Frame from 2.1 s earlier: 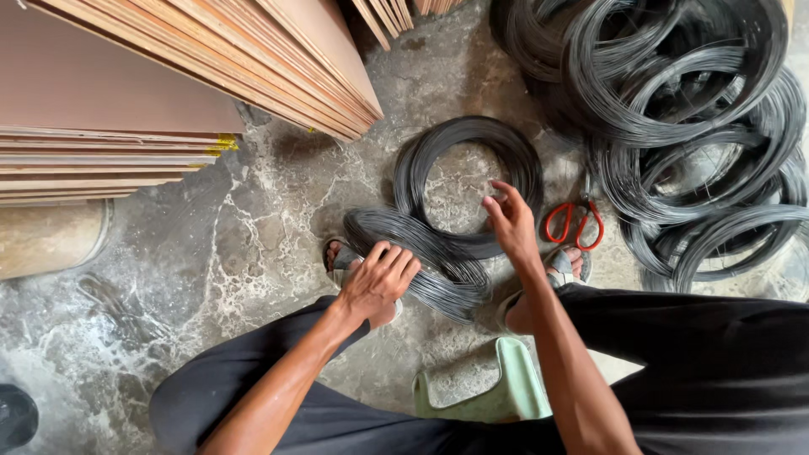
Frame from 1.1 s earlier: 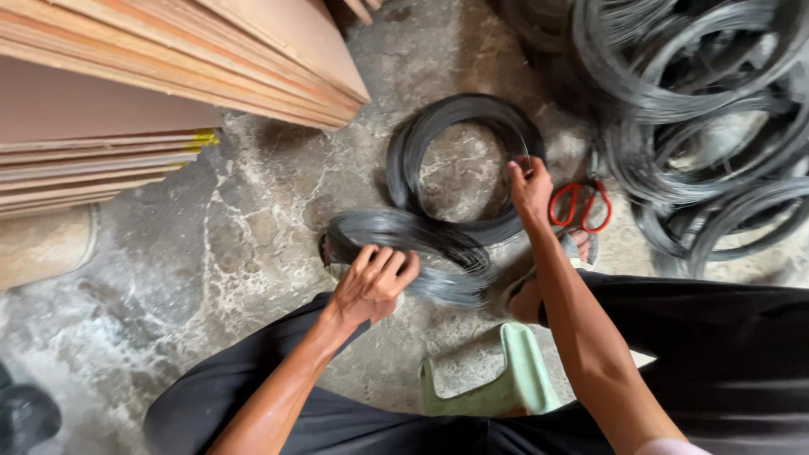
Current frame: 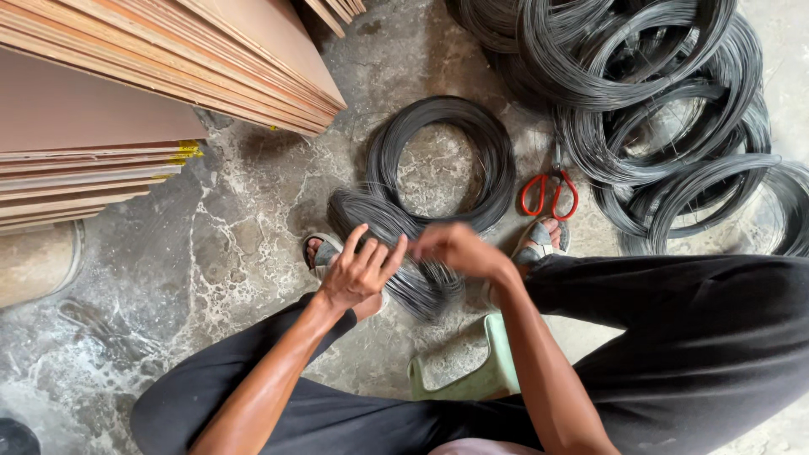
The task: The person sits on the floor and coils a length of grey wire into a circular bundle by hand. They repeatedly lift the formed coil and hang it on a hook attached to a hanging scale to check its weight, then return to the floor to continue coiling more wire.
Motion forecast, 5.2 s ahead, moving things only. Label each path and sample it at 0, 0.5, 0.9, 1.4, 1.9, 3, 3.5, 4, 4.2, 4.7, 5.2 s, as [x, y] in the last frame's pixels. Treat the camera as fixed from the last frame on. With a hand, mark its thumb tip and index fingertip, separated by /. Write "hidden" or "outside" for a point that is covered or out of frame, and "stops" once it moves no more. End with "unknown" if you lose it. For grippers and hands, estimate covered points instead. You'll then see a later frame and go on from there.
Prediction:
shiny grey wire coil: [394, 250] [376, 249] [368, 256] [374, 248] [375, 241] [381, 243] [375, 243] [372, 251] [377, 252] [366, 228] [380, 237]
left hand: [389, 253]/[401, 240] [371, 248]/[377, 242] [365, 260]/[374, 242] [367, 254]/[372, 246] [366, 244]/[375, 238] [371, 249]/[375, 245] [367, 244]/[369, 241] [378, 253]/[363, 248] [370, 251]/[374, 244] [365, 242]/[374, 236] [372, 248]/[387, 241]
right hand: [421, 260]/[412, 259] [434, 194]/[421, 182] [372, 291]/[360, 275] [484, 171]/[519, 153] [490, 189]/[484, 187] [484, 178]/[517, 160] [478, 199]/[472, 193] [408, 273]/[393, 269] [450, 208]/[469, 177] [488, 171]/[488, 180] [495, 172]/[512, 168]

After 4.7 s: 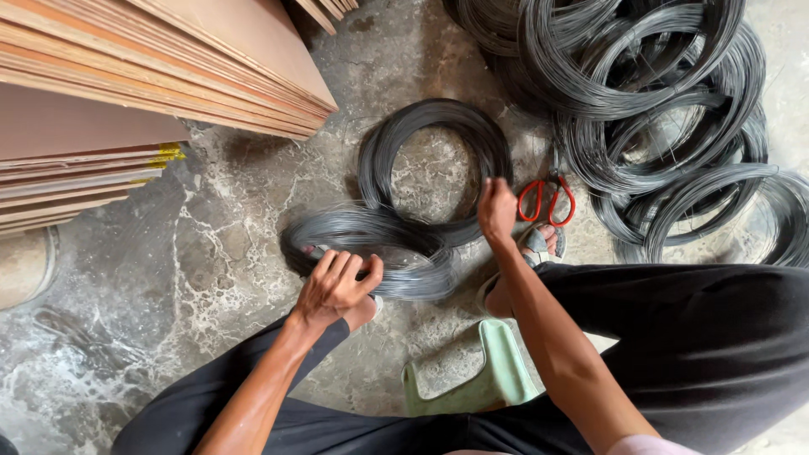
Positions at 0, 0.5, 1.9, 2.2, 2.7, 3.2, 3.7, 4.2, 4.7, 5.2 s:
shiny grey wire coil: [368, 252] [382, 260] [382, 278] [374, 270] [374, 291] [360, 276] [369, 273] [361, 264] [378, 265] [374, 264]
left hand: [367, 267]/[375, 259] [374, 272]/[390, 265] [373, 279]/[374, 278] [371, 285]/[374, 281] [358, 301]/[368, 295] [355, 278]/[375, 260] [374, 276]/[356, 272] [367, 266]/[378, 253] [380, 267]/[370, 265] [368, 264]/[376, 253]
right hand: [489, 180]/[488, 188] [495, 179]/[512, 176] [451, 254]/[478, 260] [435, 259]/[447, 266] [477, 183]/[488, 180] [401, 302]/[387, 291] [459, 181]/[479, 164] [409, 289]/[393, 279] [475, 198]/[523, 185] [432, 219]/[424, 205]

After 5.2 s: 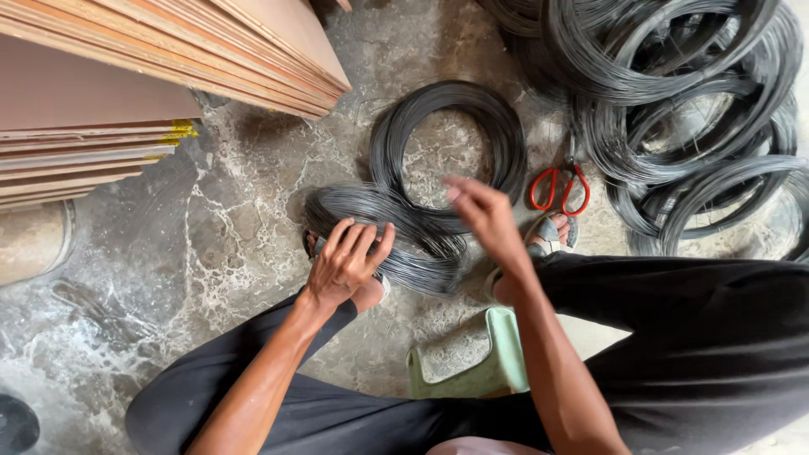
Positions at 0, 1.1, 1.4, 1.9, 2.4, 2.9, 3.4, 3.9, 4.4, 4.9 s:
shiny grey wire coil: [386, 239] [382, 246] [384, 247] [382, 239] [379, 242] [387, 245] [377, 245] [387, 246] [370, 246] [368, 277]
left hand: [380, 239]/[388, 227] [374, 240]/[391, 225] [385, 244]/[369, 241] [382, 237]/[374, 231] [387, 242]/[372, 237] [389, 245]/[381, 240] [379, 246]/[371, 242] [379, 246]/[381, 246] [371, 251]/[387, 230] [367, 283]/[347, 282]
right hand: [445, 195]/[437, 181] [440, 235]/[435, 215] [433, 258]/[427, 251] [433, 186]/[422, 169] [459, 178]/[520, 133] [480, 168]/[474, 158] [423, 273]/[411, 264] [472, 130]/[480, 105] [392, 255]/[380, 247] [382, 333]/[387, 305]

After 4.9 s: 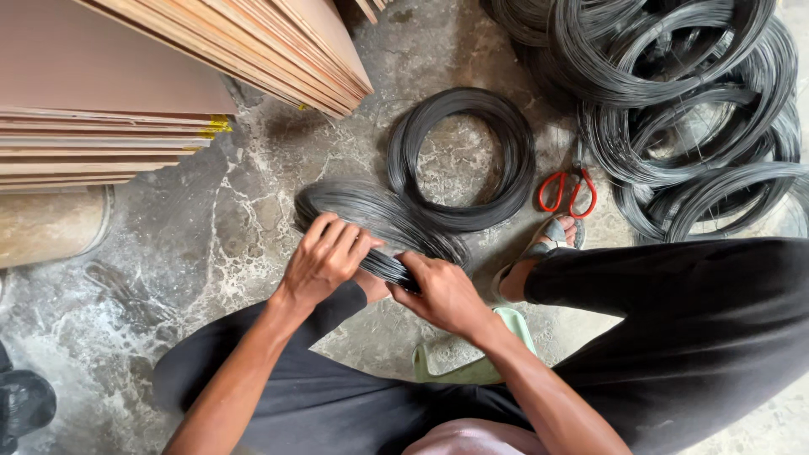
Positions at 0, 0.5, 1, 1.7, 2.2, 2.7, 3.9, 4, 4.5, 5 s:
shiny grey wire coil: [380, 236] [351, 264] [365, 241] [371, 221] [380, 248] [406, 241] [389, 236] [384, 238] [397, 244] [391, 238]
left hand: [380, 238]/[362, 237] [348, 248]/[329, 239] [356, 234]/[340, 228] [365, 217]/[359, 213] [382, 235]/[384, 216] [387, 233]/[387, 233] [380, 229]/[395, 215] [388, 234]/[398, 215] [400, 246]/[381, 241] [394, 245]/[373, 242]
right hand: [390, 291]/[396, 267] [402, 272]/[429, 215] [495, 168]/[534, 155] [504, 172]/[506, 170] [422, 242]/[424, 215] [475, 186]/[513, 167] [426, 224]/[420, 212] [418, 244]/[411, 237] [494, 197]/[519, 210] [501, 167]/[509, 172]

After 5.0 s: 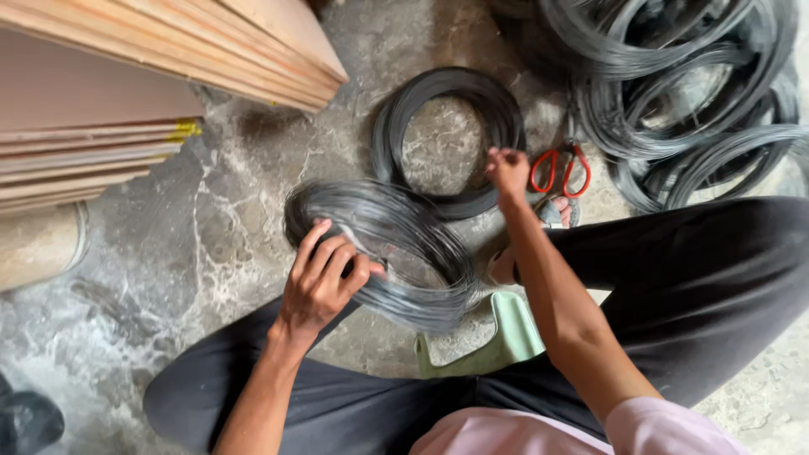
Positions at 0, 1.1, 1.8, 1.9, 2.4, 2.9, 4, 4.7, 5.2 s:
left hand: [384, 261]/[361, 260] [386, 239]/[375, 237] [375, 239]/[365, 237] [377, 241]/[366, 239] [385, 243]/[371, 242] [391, 250]/[377, 251] [382, 246]/[382, 250] [369, 253]/[366, 250] [372, 263]/[370, 260]
right hand: [492, 148]/[500, 152] [458, 198]/[472, 188] [500, 162]/[504, 158] [481, 163]/[485, 154] [417, 250]/[415, 248] [446, 170]/[475, 148] [444, 168]/[496, 126] [412, 242]/[421, 216] [461, 176]/[452, 161]

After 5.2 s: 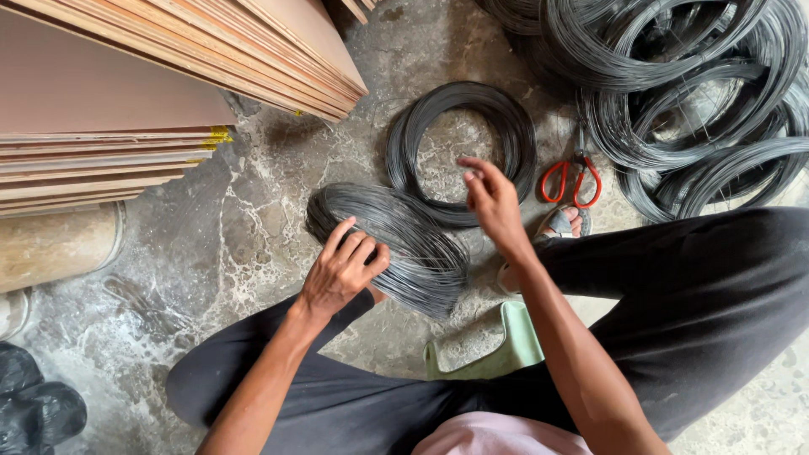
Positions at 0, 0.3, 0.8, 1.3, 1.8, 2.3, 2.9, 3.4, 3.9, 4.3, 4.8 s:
shiny grey wire coil: [388, 248] [381, 232] [391, 245] [385, 245] [387, 244] [383, 245] [381, 241] [396, 249] [391, 256] [385, 246] [378, 259]
left hand: [381, 250]/[379, 249] [374, 235]/[389, 222] [384, 238]/[373, 235] [392, 247]/[381, 238] [374, 240]/[394, 234] [371, 241]/[381, 228] [380, 235]/[369, 230] [393, 248]/[379, 247] [373, 262]/[396, 256] [372, 251]/[373, 242] [370, 250]/[364, 240]
right hand: [468, 175]/[459, 161] [414, 248]/[396, 240] [468, 167]/[487, 152] [400, 252]/[390, 239] [451, 187]/[441, 185] [403, 266]/[394, 249] [448, 181]/[440, 173] [423, 253]/[412, 249] [461, 171]/[456, 164] [418, 256]/[411, 235] [411, 291]/[415, 289]

